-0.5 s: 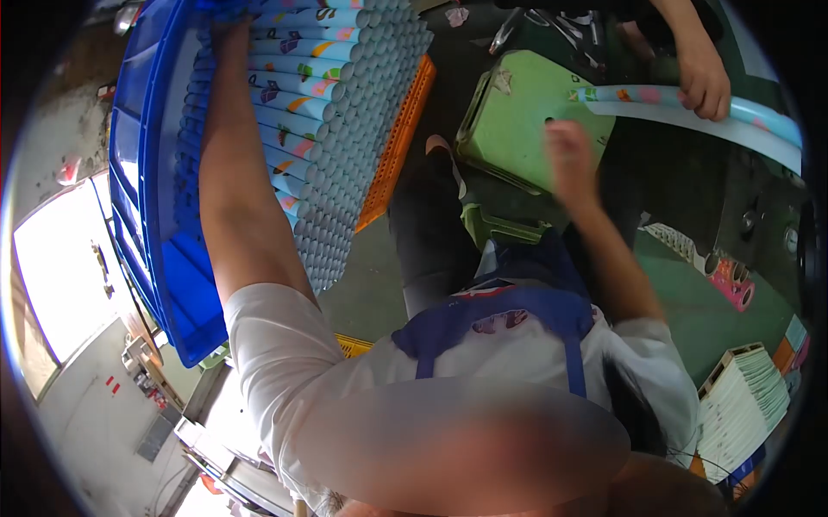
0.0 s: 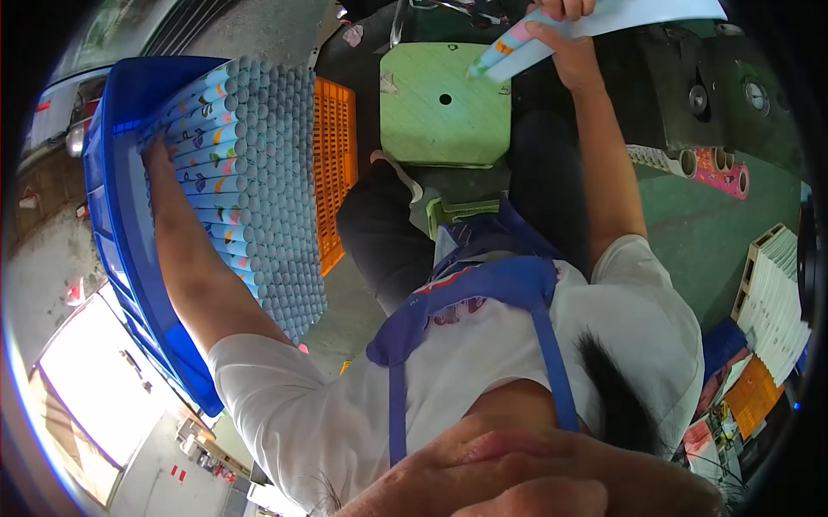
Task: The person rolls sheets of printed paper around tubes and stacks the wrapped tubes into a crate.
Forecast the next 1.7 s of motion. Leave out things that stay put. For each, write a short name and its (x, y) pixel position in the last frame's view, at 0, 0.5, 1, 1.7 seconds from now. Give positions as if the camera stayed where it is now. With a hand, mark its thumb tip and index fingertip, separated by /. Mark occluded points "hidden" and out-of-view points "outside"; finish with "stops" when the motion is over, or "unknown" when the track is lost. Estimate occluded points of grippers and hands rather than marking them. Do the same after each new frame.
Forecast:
light blue printed paper roll with loose flap: (559, 18) (483, 85) (441, 75) hidden
left hand: (158, 130)/(163, 135) (419, 80)/(412, 46) (437, 27)/(401, 18) (341, 117)/(336, 111)
right hand: (533, 20)/(537, 11) (464, 93)/(464, 72) (457, 69)/(468, 40) (429, 76)/(436, 54)

